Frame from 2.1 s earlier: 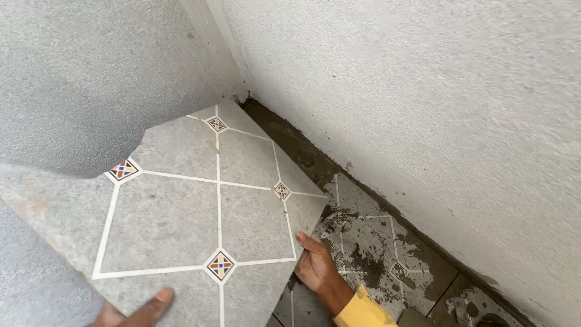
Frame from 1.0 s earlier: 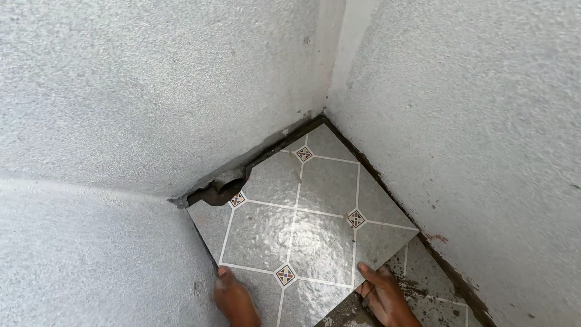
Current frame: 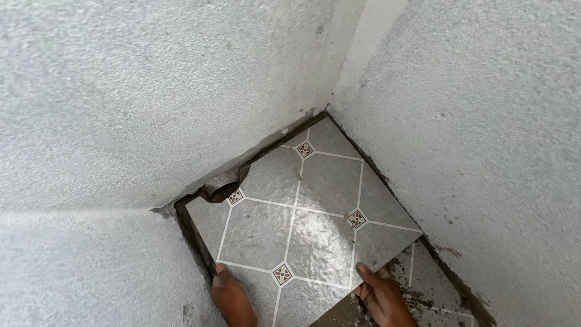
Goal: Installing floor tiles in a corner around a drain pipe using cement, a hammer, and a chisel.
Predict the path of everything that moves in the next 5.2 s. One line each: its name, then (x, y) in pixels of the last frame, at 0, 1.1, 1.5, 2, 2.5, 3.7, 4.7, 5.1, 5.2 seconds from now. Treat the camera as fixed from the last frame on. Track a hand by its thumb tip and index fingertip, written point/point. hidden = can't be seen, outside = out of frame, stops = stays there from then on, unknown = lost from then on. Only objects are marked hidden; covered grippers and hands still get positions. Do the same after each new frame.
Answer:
gray patterned tile with curved cutout: (295, 215) (297, 206) (297, 206) (296, 205) (296, 206) (299, 206) (300, 200) (299, 200) (298, 205)
left hand: (219, 266)/(237, 266) (237, 260)/(237, 258) (246, 266)/(229, 265) (245, 268)/(232, 270) (247, 267)/(230, 269) (249, 264)/(236, 269) unknown
right hand: (363, 263)/(365, 269) (362, 261)/(362, 273) (363, 261)/(363, 272) (362, 261)/(363, 268) (361, 260)/(362, 269) (363, 268)/(362, 273) (285, 151)/(280, 140) (289, 152)/(280, 139) (294, 168)/(285, 150)

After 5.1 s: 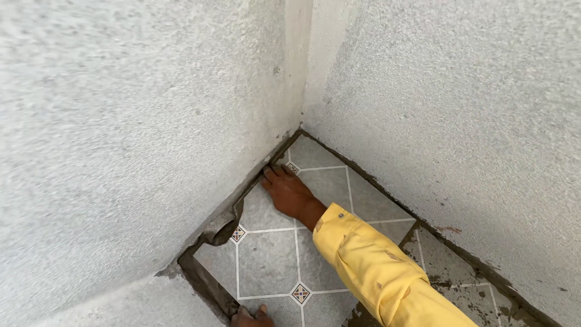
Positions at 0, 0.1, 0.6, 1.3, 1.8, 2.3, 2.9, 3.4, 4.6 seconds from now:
gray patterned tile with curved cutout: (296, 232) (296, 237) (282, 218) stops
trowel with orange handle: hidden hidden hidden outside outside outside (313, 163) (280, 138) hidden
left hand: (258, 314)/(245, 321) (258, 312)/(246, 320) (256, 304)/(242, 314) outside/(287, 292) (314, 311)/(280, 275) (327, 314)/(291, 278) (325, 318)/(287, 280) (323, 318)/(287, 281) outside/(319, 298)
right hand: (273, 192)/(262, 181) (282, 207)/(269, 191) outside outside outside outside (339, 190)/(330, 168) (315, 164)/(318, 158) (332, 165)/(326, 158)

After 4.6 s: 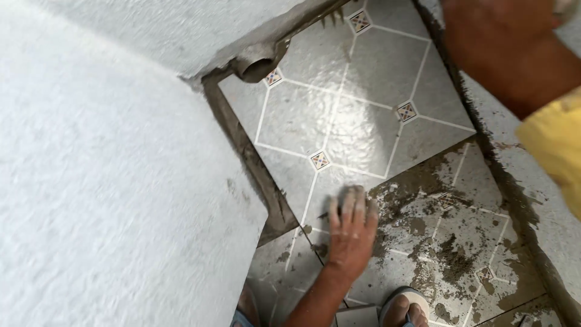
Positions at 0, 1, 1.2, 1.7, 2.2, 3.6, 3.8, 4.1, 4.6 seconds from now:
trowel with orange handle: hidden (502, 239) (430, 244) (397, 240) (444, 243) (431, 272) (441, 281) (488, 293) (448, 291)
left hand: (363, 227)/(364, 195) (324, 230)/(305, 200) (321, 225)/(307, 201) (314, 225)/(306, 199) (304, 233)/(295, 208) (337, 229)/(320, 192) (350, 223)/(342, 184) (417, 234)/(431, 214) (385, 264)/(395, 254)
right hand: (507, 27)/(504, 11) (500, 300)/(503, 272) (472, 312)/(464, 276) (442, 309)/(430, 279) (463, 314)/(469, 289) (448, 316)/(438, 306) (449, 326)/(464, 319) outside outside

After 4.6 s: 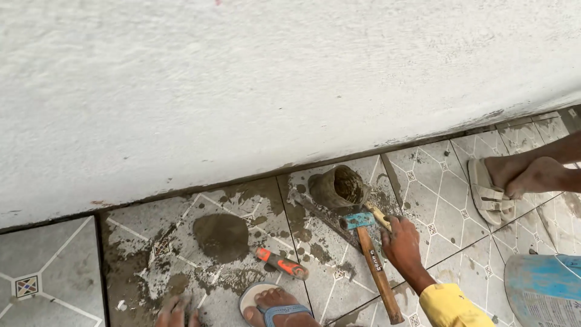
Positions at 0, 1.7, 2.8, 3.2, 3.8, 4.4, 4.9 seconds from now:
blue-headed hammer with wooden handle: (367, 245) hidden outside outside outside outside (97, 279)
steel rod chisel: (329, 221) hidden outside outside outside outside outside
left hand: (193, 305)/(187, 292) outside outside outside outside outside outside

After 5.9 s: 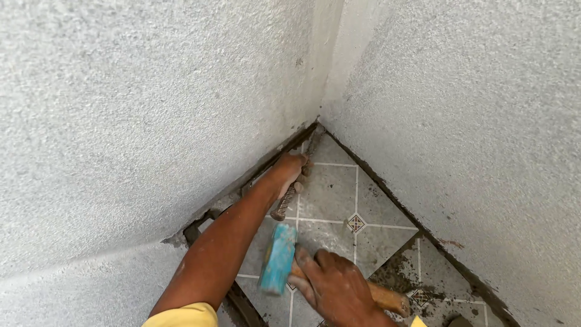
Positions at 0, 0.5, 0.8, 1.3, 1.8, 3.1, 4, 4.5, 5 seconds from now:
blue-headed hammer with wooden handle: (301, 271) (286, 286) (312, 269) (277, 297) (287, 275) (340, 258) hidden hidden (292, 285)
steel rod chisel: (298, 177) (296, 173) (300, 175) (300, 175) (303, 173) (327, 166) (291, 175) (295, 178) (296, 182)
right hand: (291, 287)/(298, 253) (282, 292)/(290, 261) (311, 279)/(316, 248) (285, 288)/(288, 269) (288, 286)/(293, 254) (344, 264)/(344, 237) unknown

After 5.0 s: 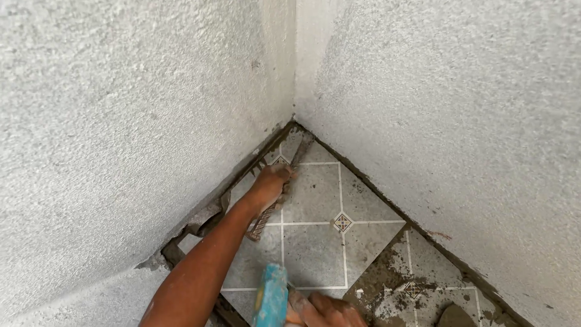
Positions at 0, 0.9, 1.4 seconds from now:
blue-headed hammer with wooden handle: (280, 304) (282, 281) (304, 297)
steel rod chisel: (280, 189) (291, 186) (306, 186)
left hand: (290, 167)/(295, 176) (302, 169)/(307, 176) (312, 158)/(313, 168)
right hand: (303, 316)/(305, 295) (280, 305)/(281, 278) (302, 314)/(302, 270)

